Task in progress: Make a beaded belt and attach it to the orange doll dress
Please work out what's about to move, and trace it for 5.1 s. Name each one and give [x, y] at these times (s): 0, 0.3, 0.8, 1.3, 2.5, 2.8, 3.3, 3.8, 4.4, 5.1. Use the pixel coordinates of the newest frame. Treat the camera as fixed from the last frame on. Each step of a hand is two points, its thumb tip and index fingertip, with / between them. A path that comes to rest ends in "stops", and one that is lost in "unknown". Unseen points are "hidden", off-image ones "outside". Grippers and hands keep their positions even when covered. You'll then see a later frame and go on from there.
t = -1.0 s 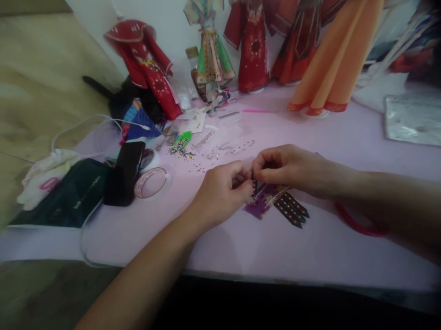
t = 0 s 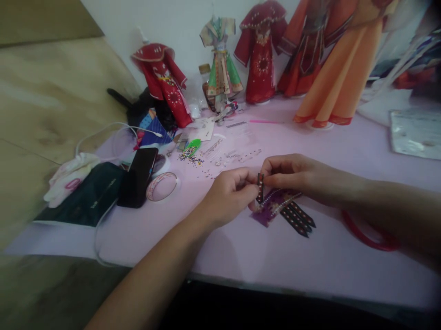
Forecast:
left hand: [258, 191]/[263, 191] [261, 191]/[265, 191] [258, 180]/[264, 190] [261, 186]/[258, 189] [255, 191]/[260, 193] [258, 188]/[260, 192] [255, 191]/[257, 194] [254, 193]/[257, 194] [254, 194]/[258, 194] [256, 186]/[258, 192]
right hand: [261, 187]/[266, 184] [261, 189]/[267, 184] [262, 183]/[268, 178] [260, 189]/[268, 186] [263, 195]/[265, 190] [262, 194]/[266, 190] [262, 194]/[264, 191] [263, 194]/[265, 189] [264, 197]/[266, 193] [264, 187]/[268, 191]

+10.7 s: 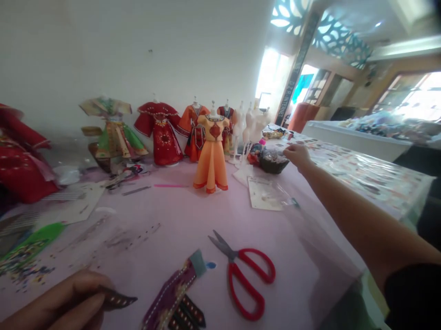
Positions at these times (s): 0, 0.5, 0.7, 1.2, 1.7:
dark beaded fabric strip: hidden hidden [123, 303] [106, 307] [110, 313]

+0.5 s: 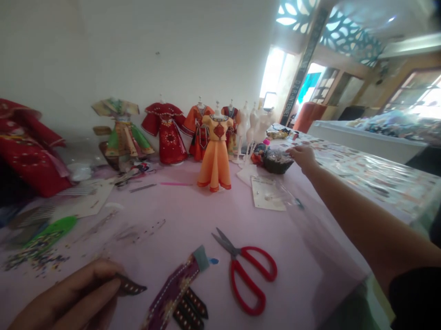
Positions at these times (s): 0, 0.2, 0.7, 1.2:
dark beaded fabric strip: hidden [128, 294] [113, 296] [116, 301]

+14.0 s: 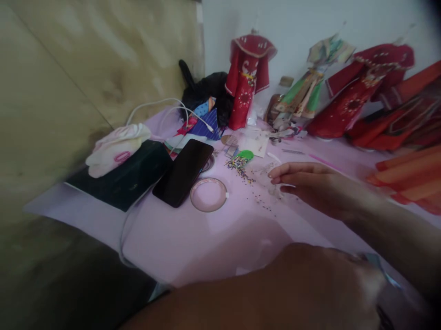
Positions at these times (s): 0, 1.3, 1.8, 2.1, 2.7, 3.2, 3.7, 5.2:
dark beaded fabric strip: hidden [399, 285] [396, 284] [397, 283] [399, 285] [400, 284] [405, 286] [411, 316]
right hand: [278, 179]/[273, 178] [424, 280]/[407, 272] [433, 293]/[407, 281] [434, 297]/[401, 283] outside/[412, 294] [440, 306]/[402, 288] outside/[413, 296] [424, 327]/[410, 317]

